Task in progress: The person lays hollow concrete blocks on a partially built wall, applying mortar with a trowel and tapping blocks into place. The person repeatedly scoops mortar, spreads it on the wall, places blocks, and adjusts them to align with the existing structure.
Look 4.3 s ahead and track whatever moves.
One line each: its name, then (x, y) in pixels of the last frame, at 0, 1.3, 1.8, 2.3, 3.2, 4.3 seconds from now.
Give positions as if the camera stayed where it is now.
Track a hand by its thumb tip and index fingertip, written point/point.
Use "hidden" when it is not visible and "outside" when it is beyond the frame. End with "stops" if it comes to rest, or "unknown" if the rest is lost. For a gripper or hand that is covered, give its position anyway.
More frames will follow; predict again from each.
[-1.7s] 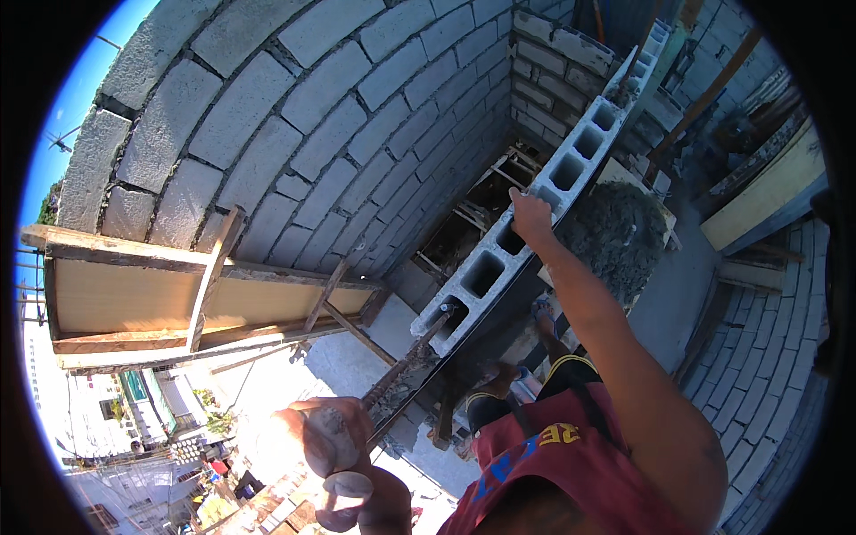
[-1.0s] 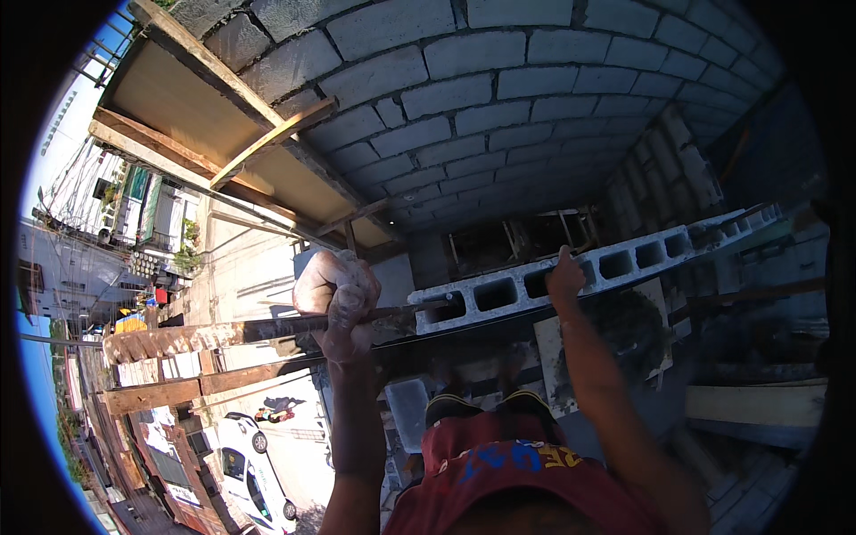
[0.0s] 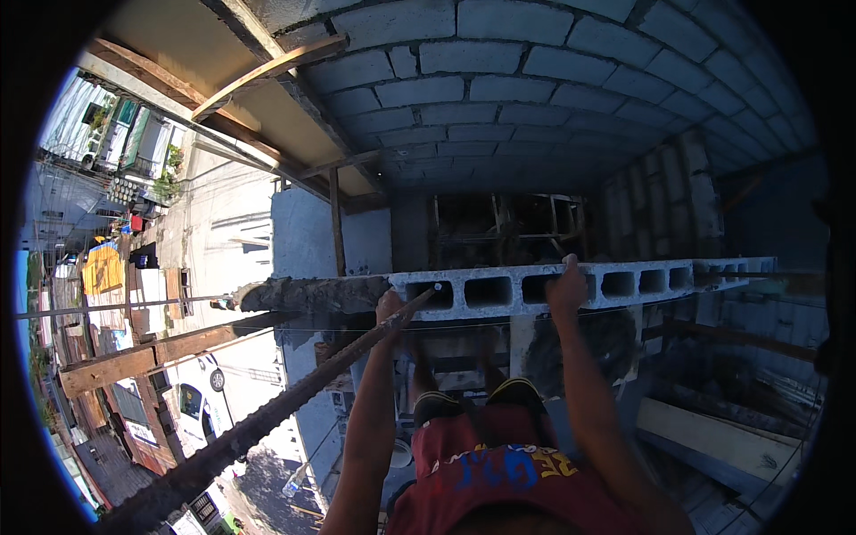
left hand: (416, 301)/(402, 304) (385, 334)/(367, 327) (220, 370)/(219, 367) (133, 349)/(119, 358) (136, 346)/(131, 360) (160, 349)/(164, 359)

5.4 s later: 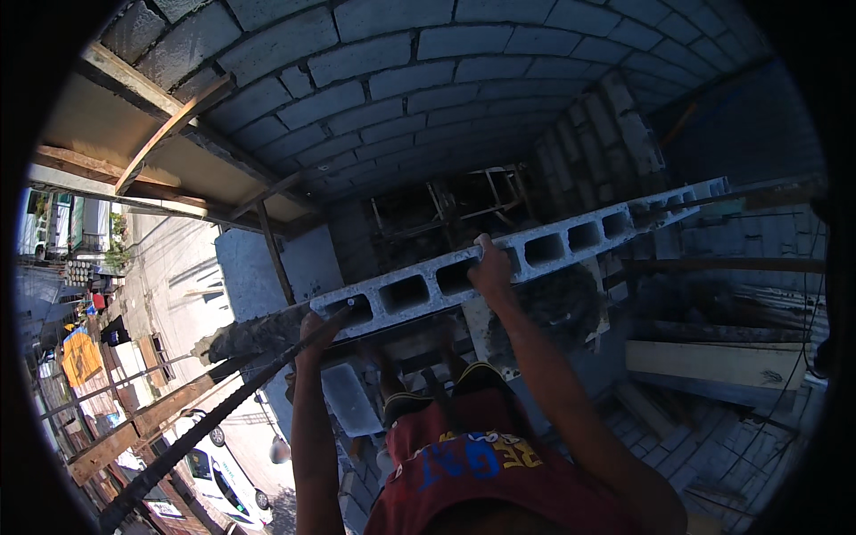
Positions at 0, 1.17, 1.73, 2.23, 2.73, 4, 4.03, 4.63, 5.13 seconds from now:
left hand: (347, 317)/(332, 324) (340, 324)/(338, 326) (398, 313)/(389, 284) (393, 290)/(394, 274) (395, 291)/(395, 273) (425, 433)/(421, 437) (428, 437)/(425, 440) (426, 460)/(439, 464) (403, 427)/(403, 429)
right hand: (476, 268)/(479, 243) (480, 268)/(479, 248) (481, 266)/(480, 244) (475, 270)/(479, 244) (477, 269)/(476, 247) (456, 343)/(449, 328) (459, 360)/(452, 346) (488, 362)/(486, 354) (498, 365)/(499, 356)

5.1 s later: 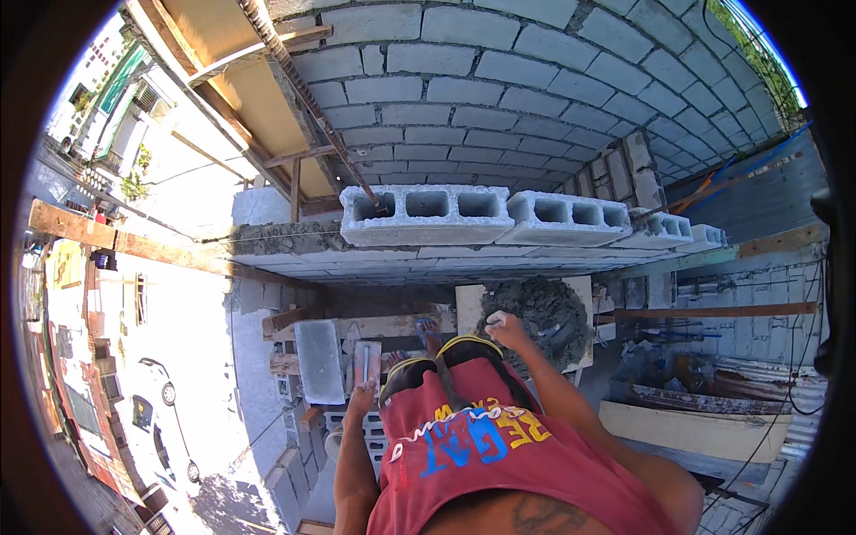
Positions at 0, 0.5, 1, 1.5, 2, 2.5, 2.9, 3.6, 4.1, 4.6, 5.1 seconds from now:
pointed masonry trowel: (551, 329) (551, 329) (551, 329) (551, 329) (551, 329) (551, 329) (551, 329) (555, 340) (355, 324) (329, 396) (314, 407)
left hand: (373, 379)/(370, 387) (327, 366)/(319, 369) (380, 437)/(372, 436) (403, 420)/(396, 417) (394, 392)/(371, 411) (372, 431)/(378, 437) (333, 439)/(334, 441) (293, 367)/(293, 367) (315, 408)/(312, 401) (325, 413)/(318, 401) (306, 408)/(298, 399)
right hand: (487, 331)/(489, 325) (493, 428)/(496, 431) (506, 392)/(508, 393) (489, 340)/(490, 336) (492, 304)/(489, 306) (458, 329)/(460, 325) (474, 358)/(481, 352) (558, 349)/(567, 336) (384, 316)/(374, 304) (340, 385)/(344, 383) (323, 400)/(324, 394)

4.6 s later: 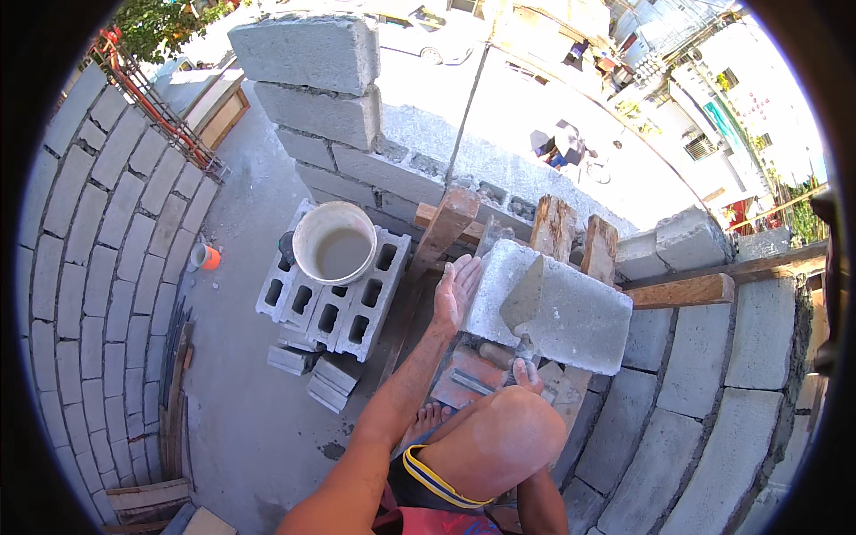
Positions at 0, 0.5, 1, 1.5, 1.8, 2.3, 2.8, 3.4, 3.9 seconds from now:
pointed masonry trowel: (523, 318) (528, 268) (539, 264) (592, 242) (558, 260) (600, 240) (602, 401) (726, 489) (712, 532)
small concrete chip: hidden hidden hidden hidden hidden (489, 248) (430, 272) (513, 327) (587, 376)
left hand: (448, 262)/(470, 256) (477, 225)/(497, 219) (479, 225)/(499, 221) (479, 221)/(499, 220) (480, 222)/(501, 224) (481, 224)/(499, 225) (440, 247)/(442, 247) (600, 393)/(596, 380) (574, 395)/(577, 386)
right hand: (526, 354)/(517, 358) (520, 299)/(523, 304) (526, 297)/(536, 306) (551, 310)/(547, 317) (534, 297)/(535, 311) (542, 306)/(550, 312) (550, 429)/(561, 435) (646, 510)/(672, 502) outside

